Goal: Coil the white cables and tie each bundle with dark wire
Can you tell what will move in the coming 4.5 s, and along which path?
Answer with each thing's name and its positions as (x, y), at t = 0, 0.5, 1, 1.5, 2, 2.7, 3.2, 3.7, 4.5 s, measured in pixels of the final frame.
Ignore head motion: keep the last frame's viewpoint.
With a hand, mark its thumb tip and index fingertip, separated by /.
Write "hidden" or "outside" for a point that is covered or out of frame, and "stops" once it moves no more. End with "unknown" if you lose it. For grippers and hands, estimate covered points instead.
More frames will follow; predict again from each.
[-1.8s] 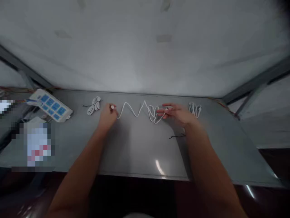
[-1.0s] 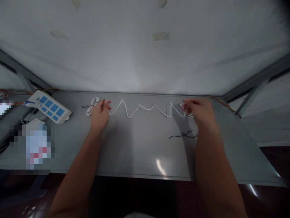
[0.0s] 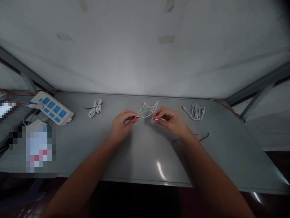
white cable: (147, 111) (149, 112) (149, 112) (149, 112) (150, 114) (151, 116) (148, 117) (145, 120) (142, 121)
left hand: (138, 118)/(139, 118) (139, 118)/(140, 117) (140, 119)/(141, 119) (140, 119)/(141, 119) (126, 110)/(125, 108) (137, 118)/(136, 120) (129, 108)/(128, 112) unknown
right hand: (154, 122)/(157, 121) (155, 122)/(158, 120) (155, 121)/(159, 120) (156, 121)/(160, 120) (164, 109)/(171, 111) (161, 112)/(166, 115) (160, 111)/(165, 115) (158, 112)/(162, 115) (160, 108)/(162, 112)

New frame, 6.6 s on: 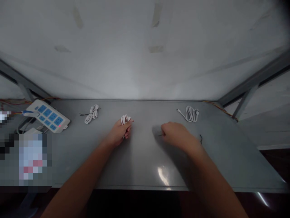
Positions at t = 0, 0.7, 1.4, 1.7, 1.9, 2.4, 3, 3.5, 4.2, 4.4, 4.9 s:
white cable: (126, 122) (128, 123) (137, 121) (136, 120) (136, 120) (135, 120) (134, 122) (136, 123) (138, 124) stops
dark wire tie: hidden (144, 117) (141, 120) (137, 119) (135, 123) (126, 116) (129, 117) (136, 123) (138, 123) stops
left hand: (135, 120)/(131, 123) (136, 126)/(133, 117) (133, 119)/(139, 118) (134, 119)/(134, 118) (134, 119)/(132, 121) (132, 119)/(130, 119) (134, 120)/(130, 119) (136, 126)/(138, 125) (137, 122)/(136, 123) (138, 123)/(140, 126) (138, 125)/(137, 113)

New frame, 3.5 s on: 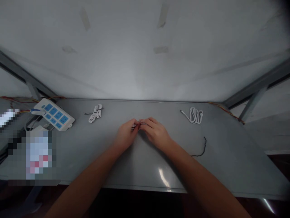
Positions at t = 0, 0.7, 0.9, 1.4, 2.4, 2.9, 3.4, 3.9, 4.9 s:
white cable: (139, 124) (141, 124) (142, 125) (142, 125) (142, 126) (142, 122) (143, 124) (142, 123) (144, 119)
dark wire tie: (140, 124) (142, 124) (142, 124) (142, 125) (145, 126) (144, 120) (144, 123) (144, 124) (145, 119)
left hand: (139, 126)/(141, 126) (141, 123)/(140, 124) (142, 124)/(143, 126) (142, 126)/(141, 113) (141, 129)/(144, 117) (134, 116)/(140, 123) (141, 127)/(146, 128) (135, 115)/(143, 131) (139, 123)/(145, 121)
right hand: (143, 127)/(138, 130) (147, 124)/(141, 126) (146, 124)/(142, 126) (144, 124)/(142, 126) (145, 126)/(143, 127) (148, 122)/(146, 124) (148, 123)/(147, 125) (147, 125)/(146, 128) (148, 120)/(147, 118)

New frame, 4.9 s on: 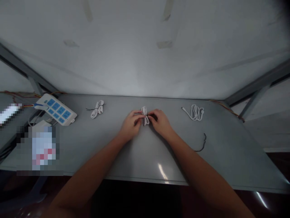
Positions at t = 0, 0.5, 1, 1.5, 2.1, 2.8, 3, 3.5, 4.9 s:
left hand: (140, 119)/(146, 117) (138, 121)/(136, 111) stops
right hand: (149, 117)/(148, 114) (151, 121)/(153, 110) stops

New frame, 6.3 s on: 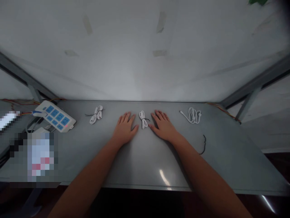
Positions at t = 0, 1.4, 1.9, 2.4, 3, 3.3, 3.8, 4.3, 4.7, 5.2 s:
white cable: (143, 120) (135, 118) (107, 114) stops
white cable: (193, 116) (192, 113) (157, 117) (143, 124) (144, 124) (144, 121) (147, 117) (152, 120) (142, 123) (140, 126)
dark wire tie: (145, 119) (138, 117) (123, 115) (107, 114) stops
left hand: (137, 125)/(135, 115) (138, 127)/(139, 120) (118, 119)/(115, 114) (137, 125)/(133, 130) (123, 119)/(124, 118) (124, 118)/(124, 117) unknown
right hand: (149, 125)/(152, 114) (183, 115)/(189, 114) (157, 122)/(155, 124) (146, 125)/(146, 125) (152, 122)/(156, 120) (155, 115)/(155, 119) (196, 107)/(194, 107) (179, 106)/(176, 105) (149, 122)/(147, 122) (143, 126)/(144, 123)

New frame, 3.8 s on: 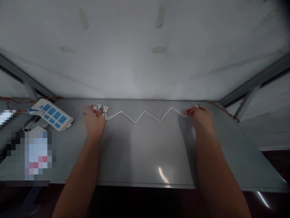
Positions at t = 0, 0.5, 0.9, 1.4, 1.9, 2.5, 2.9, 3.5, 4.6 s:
white cable: (145, 115) (150, 118) (140, 122) (138, 124) (138, 125) (138, 124) (139, 123) (141, 122) (138, 124)
right hand: (195, 106)/(193, 105) (178, 105)/(174, 104) (148, 120)/(146, 120) (142, 124)/(143, 122) (142, 124)/(142, 122) (143, 124)/(143, 123) (147, 123)/(146, 123) (146, 121)/(144, 120) (143, 126)/(141, 121)

